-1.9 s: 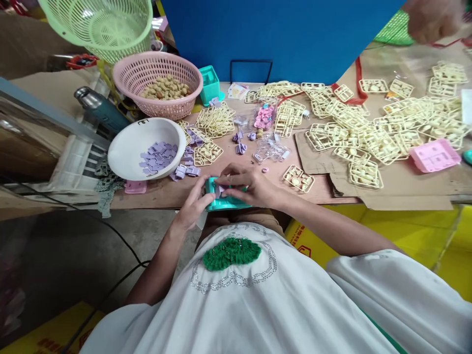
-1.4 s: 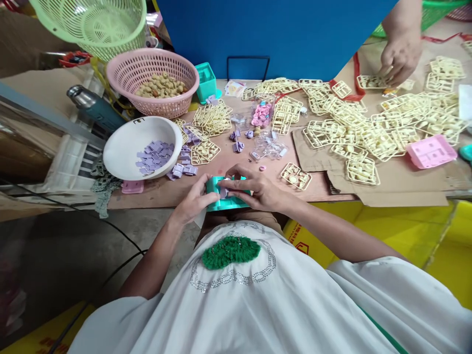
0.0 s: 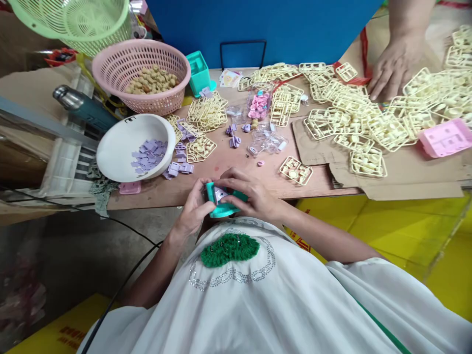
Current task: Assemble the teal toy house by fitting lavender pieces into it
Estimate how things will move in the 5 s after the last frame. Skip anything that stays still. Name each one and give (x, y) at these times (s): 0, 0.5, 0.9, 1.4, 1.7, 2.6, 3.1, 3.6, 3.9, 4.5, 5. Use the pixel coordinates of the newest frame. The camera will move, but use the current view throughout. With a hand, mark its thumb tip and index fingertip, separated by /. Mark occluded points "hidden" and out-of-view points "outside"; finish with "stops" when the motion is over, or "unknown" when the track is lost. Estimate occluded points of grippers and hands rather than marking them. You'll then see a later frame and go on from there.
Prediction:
teal toy house: (224, 200) (230, 201) (225, 185) (217, 176) (220, 174) (201, 160) (202, 163) (212, 178) (206, 180) (216, 181) (224, 184)
lavender square toy piece: (221, 194) (229, 199) (222, 191) (229, 189) (229, 188) (255, 185) (244, 164) stops
tiny pinkish toy part: hidden hidden hidden hidden hidden hidden hidden hidden hidden (215, 179) (226, 182)
left hand: (218, 204)/(213, 185) (222, 207)/(225, 181) (218, 199)/(213, 181) (226, 200)/(218, 187) (224, 197)/(234, 160) (209, 178)/(205, 140) (209, 178)/(202, 153) (198, 176)/(208, 173) (207, 186)/(198, 165) (222, 197)/(204, 168) (227, 199)/(216, 169)
right hand: (224, 200)/(211, 186) (233, 207)/(218, 193) (228, 202)/(223, 181) (224, 195)/(228, 190) (224, 195)/(231, 189) (249, 191)/(256, 192) (239, 168)/(242, 164) (208, 178)/(209, 179) (200, 181)/(199, 180) (217, 183)/(221, 187) (227, 183)/(229, 189)

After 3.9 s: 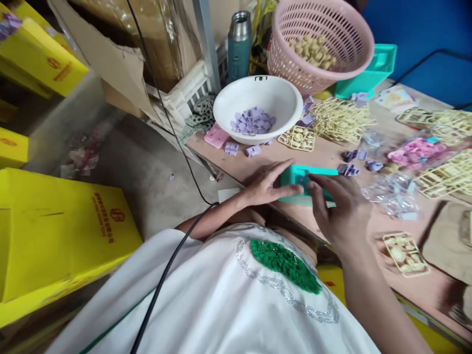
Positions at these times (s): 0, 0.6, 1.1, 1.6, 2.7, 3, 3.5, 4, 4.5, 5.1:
teal toy house: (306, 185) (325, 195) (337, 206) (335, 204) (328, 196) (312, 193) (316, 194) (315, 193) (313, 192) (317, 190)
tiny pinkish toy part: hidden (334, 195) (349, 208) (344, 204) (311, 183) (306, 179) (308, 178) (308, 177) (307, 177) hidden
left hand: (302, 190)/(298, 163) (305, 211)/(321, 173) (311, 218)/(348, 186) (309, 216)/(341, 183) (310, 190)/(312, 167) (310, 186)/(317, 177) (310, 184)/(318, 180) (314, 187)/(316, 177) (313, 187)/(315, 175) (304, 197)/(309, 164)
right hand: (309, 183)/(302, 179) (337, 201)/(331, 206) (351, 210)/(344, 216) (348, 209)/(343, 214) (331, 206)/(352, 183) (300, 203)/(321, 170) (298, 204)/(321, 170) (298, 203)/(321, 171) (297, 202)/(320, 169) (302, 205)/(324, 172)

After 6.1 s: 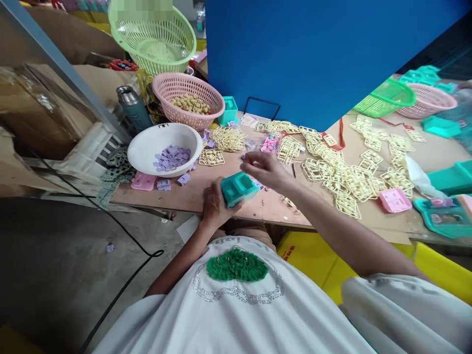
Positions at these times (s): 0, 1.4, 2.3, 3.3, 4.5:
teal toy house: (238, 189) (232, 190) (230, 191) stops
tiny pinkish toy part: (243, 159) (234, 183) (229, 187) hidden hidden
left hand: (244, 201)/(225, 178) (236, 194)/(228, 180) (240, 203)/(222, 182) (238, 201)/(223, 183) (242, 204)/(223, 182)
right hand: (237, 166)/(245, 171) (235, 183)/(238, 188) (229, 187)/(234, 191) (228, 189)/(229, 195) (233, 186)/(232, 190)

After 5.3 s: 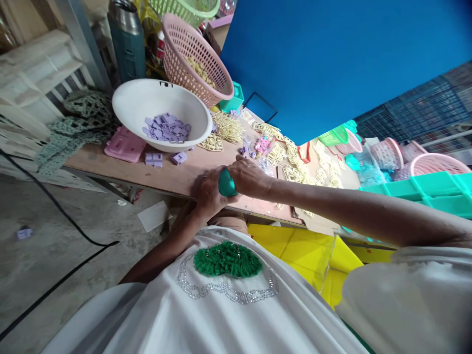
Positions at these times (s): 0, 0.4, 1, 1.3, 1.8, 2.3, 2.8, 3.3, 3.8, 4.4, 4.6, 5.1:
tiny pinkish toy part: hidden hidden hidden (228, 174) (243, 183) (240, 175) (234, 176) hidden hidden hidden hidden hidden
left hand: (237, 193)/(226, 167) (239, 192)/(227, 168) (236, 186)/(225, 166) (229, 176)/(231, 179) (242, 182)/(240, 185) (241, 191)/(228, 164) (240, 192)/(226, 169) stops
right hand: (234, 179)/(231, 181) (236, 175)/(235, 178) (233, 175)/(231, 180) (231, 175)/(230, 178) (250, 186)/(244, 194) (241, 173)/(241, 179) (237, 175)/(235, 180) (237, 175)/(238, 180) (235, 176)/(235, 180) stops

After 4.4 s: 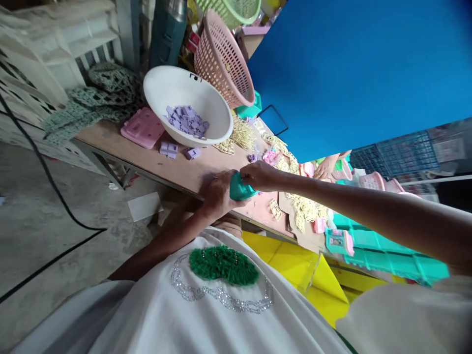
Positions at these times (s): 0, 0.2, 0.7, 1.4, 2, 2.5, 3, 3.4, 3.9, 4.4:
lavender square toy piece: hidden hidden hidden hidden (273, 187) (267, 182) (281, 179) (270, 181) stops
left hand: (247, 198)/(238, 173) (246, 198)/(239, 173) (245, 198)/(238, 172) (237, 195)/(237, 168) (240, 192)/(233, 161) (241, 195)/(235, 160) (246, 181)/(249, 176) (249, 182)/(245, 176) (250, 183)/(242, 176) (246, 184)/(243, 178)
right hand: (245, 181)/(243, 185) (246, 181)/(243, 184) (243, 182)/(246, 187) (241, 179)/(238, 177) (273, 177)/(268, 169) (265, 181)/(262, 177) (281, 184)/(267, 175) (266, 185)/(263, 177) (267, 184)/(262, 177) (262, 182)/(262, 176)

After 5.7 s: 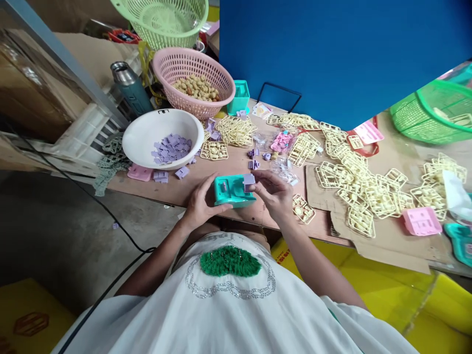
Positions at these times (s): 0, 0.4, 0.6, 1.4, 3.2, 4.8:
lavender square toy piece: (249, 180) (224, 186) (223, 184) (225, 183) stops
right hand: (248, 187)/(250, 175) (227, 190)/(223, 177) (223, 189)/(219, 178) (225, 189)/(223, 181) (227, 185)/(223, 197) (225, 188)/(219, 183)

